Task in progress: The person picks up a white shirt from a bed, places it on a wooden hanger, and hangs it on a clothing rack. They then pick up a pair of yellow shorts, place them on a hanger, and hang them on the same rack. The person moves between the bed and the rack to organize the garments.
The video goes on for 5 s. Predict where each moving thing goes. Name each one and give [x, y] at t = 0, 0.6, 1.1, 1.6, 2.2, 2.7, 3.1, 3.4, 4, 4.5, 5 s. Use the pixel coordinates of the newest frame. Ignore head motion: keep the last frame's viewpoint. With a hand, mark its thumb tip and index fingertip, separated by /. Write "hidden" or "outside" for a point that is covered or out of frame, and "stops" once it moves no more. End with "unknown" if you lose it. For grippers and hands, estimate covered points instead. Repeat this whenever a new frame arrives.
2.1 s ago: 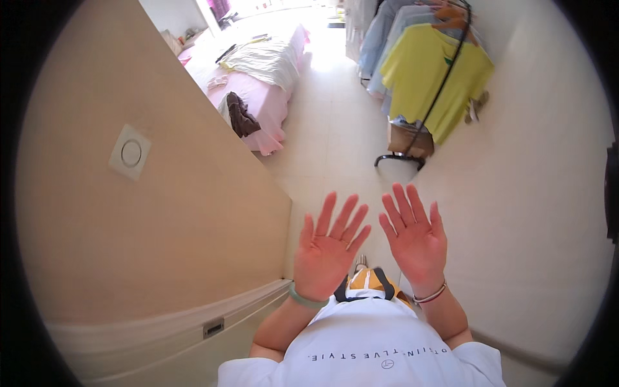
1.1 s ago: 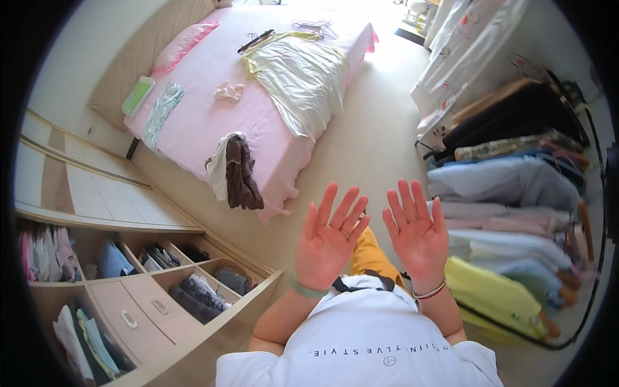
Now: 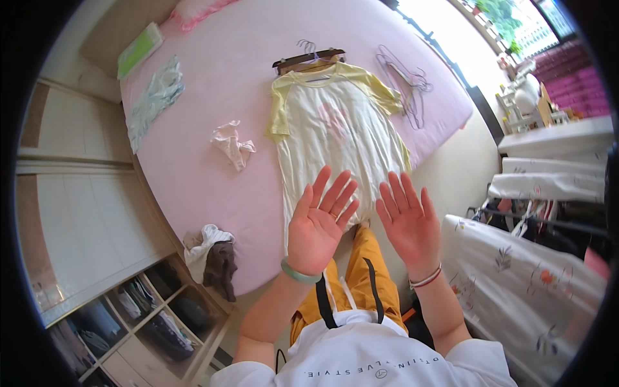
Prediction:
white shirt with yellow sleeves: [337, 140] [337, 140] [339, 145] [337, 142] [348, 162] [341, 169] [343, 174] [341, 172] [340, 167] [338, 156] [319, 155]
purple wire hanger: [313, 62] [313, 62] [315, 67] [326, 59] [382, 42] [408, 84] [403, 83] stops
left hand: [306, 188]/[327, 167] [297, 87]/[298, 87] [294, 85]/[288, 78] [294, 80]/[298, 73] [295, 115]/[299, 115] [337, 163]/[333, 157] [355, 221]/[355, 216] [360, 224]/[358, 218] [360, 226]/[353, 217] [305, 157]/[316, 157] [289, 164]/[289, 163]
right hand: [426, 190]/[402, 173] [339, 59]/[330, 63] [313, 64]/[321, 65] [331, 52]/[333, 59] [398, 55]/[392, 57] [435, 87]/[428, 87] [391, 187]/[394, 192] [375, 208]/[377, 213] [380, 205]/[384, 209] [362, 123]/[357, 122] [345, 149]/[337, 151]

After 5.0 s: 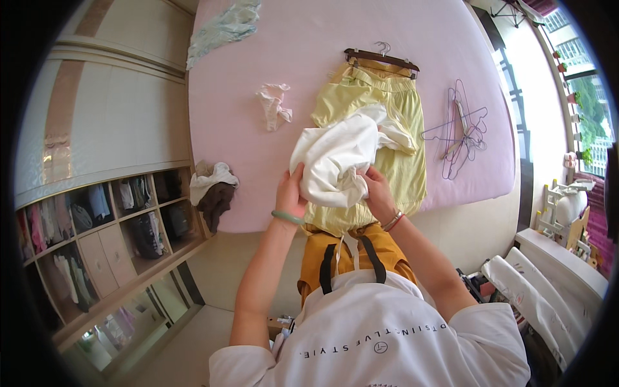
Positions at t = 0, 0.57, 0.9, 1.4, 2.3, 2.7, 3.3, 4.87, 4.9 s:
white shirt with yellow sleeves: [343, 155] [342, 158] [334, 161] [332, 165] [334, 162] [334, 159] [338, 165] [380, 194] [380, 197]
left hand: [300, 162]/[304, 158] [326, 181]/[335, 181] [325, 197]/[327, 188] [324, 207]/[329, 206] [333, 200]/[336, 202] [326, 195]/[328, 196] [294, 156]/[295, 155] [417, 334]/[399, 323] [413, 339]/[395, 328]
right hand: [357, 171]/[350, 168] [341, 220]/[340, 216] [346, 188]/[339, 198] [337, 193]/[334, 198] [343, 194]/[341, 199] [342, 188]/[340, 195] [365, 215]/[369, 210] [417, 218]/[408, 205] [417, 218]/[408, 205]

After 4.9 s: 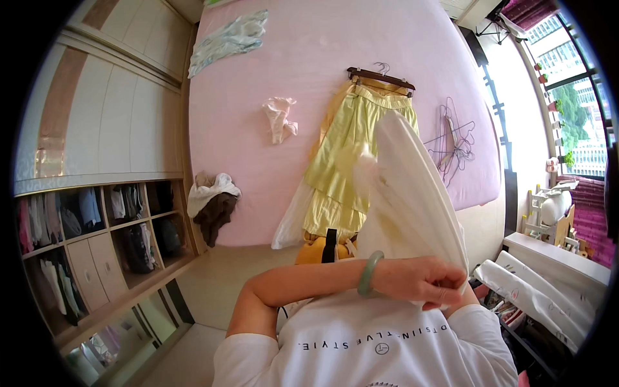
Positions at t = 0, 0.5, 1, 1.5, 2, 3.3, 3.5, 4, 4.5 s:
white shirt with yellow sleeves: [408, 192] [406, 193] [398, 176] [413, 208] [359, 188] [342, 129] [324, 136] [355, 142] [361, 143]
left hand: [458, 302]/[439, 298] [465, 344]/[443, 341] [382, 231]/[380, 201] [446, 267]/[460, 267] [282, 159]/[285, 163] [312, 98]/[335, 107] [260, 80]/[277, 80] [300, 139]/[303, 134] [362, 176]/[366, 160]
right hand: [434, 210]/[424, 201] [435, 208]/[423, 198] [434, 205]/[420, 195] [401, 184]/[389, 179] [411, 172]/[399, 176] [337, 161]/[342, 145] [344, 152]/[349, 154] [400, 104]/[383, 121] [407, 108]/[373, 117]

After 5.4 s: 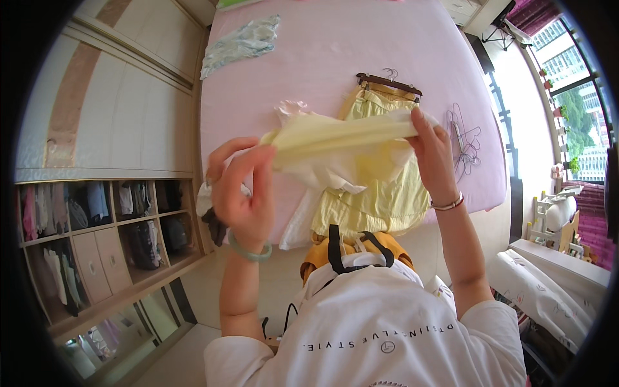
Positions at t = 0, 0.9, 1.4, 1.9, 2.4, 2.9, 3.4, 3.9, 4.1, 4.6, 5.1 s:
white shirt with yellow sleeves: [339, 147] [360, 203] [304, 86] [267, 146] [222, 212] [303, 189] [290, 195] stops
small pale pink garment: [290, 110] [290, 110] [290, 110] [290, 110] [290, 110] [290, 110] [286, 119] [283, 162] [286, 180] [306, 190] [325, 221]
left hand: [271, 163]/[275, 153] [281, 140]/[294, 136] [156, 47]/[175, 31] [145, 154]/[165, 143] [181, 227]/[172, 206] [279, 176]/[274, 171] [296, 129]/[297, 131] [279, 178]/[294, 172] [280, 189]/[292, 183] [300, 185]/[298, 182] [321, 213]/[329, 213]
right hand: [415, 109]/[400, 117] [427, 206]/[416, 184] outside [325, 60]/[334, 36] [267, 234]/[233, 169] [316, 206]/[316, 203] [303, 135]/[305, 133] [304, 162]/[305, 152] [303, 159]/[303, 158] [313, 191]/[312, 174] [321, 225]/[324, 225]

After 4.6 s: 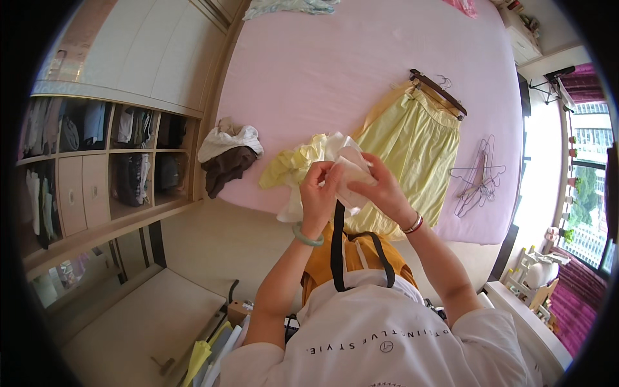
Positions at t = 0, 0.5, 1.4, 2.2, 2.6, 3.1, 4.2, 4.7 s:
white shirt with yellow sleeves: [300, 166] [300, 166] [300, 166] [300, 166] [305, 179] [234, 232] [175, 267] [153, 271]
small pale pink garment: [352, 179] [351, 213] [340, 195] [285, 174] [233, 237] [184, 321] [166, 338] [144, 314]
left hand: [338, 168]/[335, 163] [342, 201]/[349, 203] [344, 207]/[342, 188] [283, 175]/[281, 166] [213, 216]/[214, 212] [171, 310]/[156, 301] [164, 345]/[165, 331] [141, 312]/[138, 296]
right hand: [352, 179]/[354, 160] [340, 214]/[343, 216] [344, 172]/[344, 178] [319, 173]/[308, 151] [306, 161]/[298, 152] [186, 329]/[141, 297] [130, 296]/[129, 291] [124, 297]/[130, 300]

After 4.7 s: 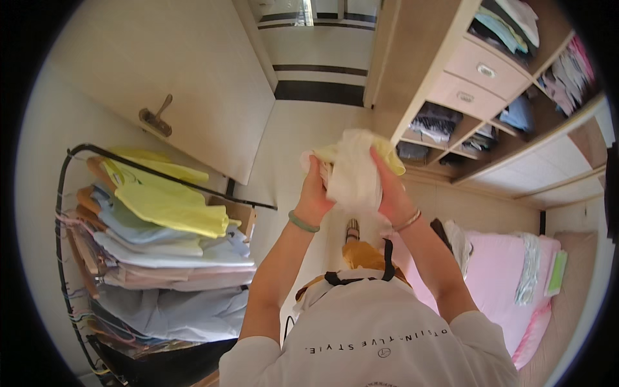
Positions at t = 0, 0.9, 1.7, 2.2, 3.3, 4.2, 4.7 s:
white shirt with yellow sleeves: [358, 169] [325, 35] outside outside outside outside outside
small pale pink garment: [311, 163] [306, 39] [303, 3] outside outside outside outside
left hand: [314, 154]/[341, 152] [311, 25]/[316, 34] outside outside outside outside outside
right hand: [371, 152]/[353, 151] [332, 41]/[327, 42] [307, 3]/[308, 5] outside outside outside outside

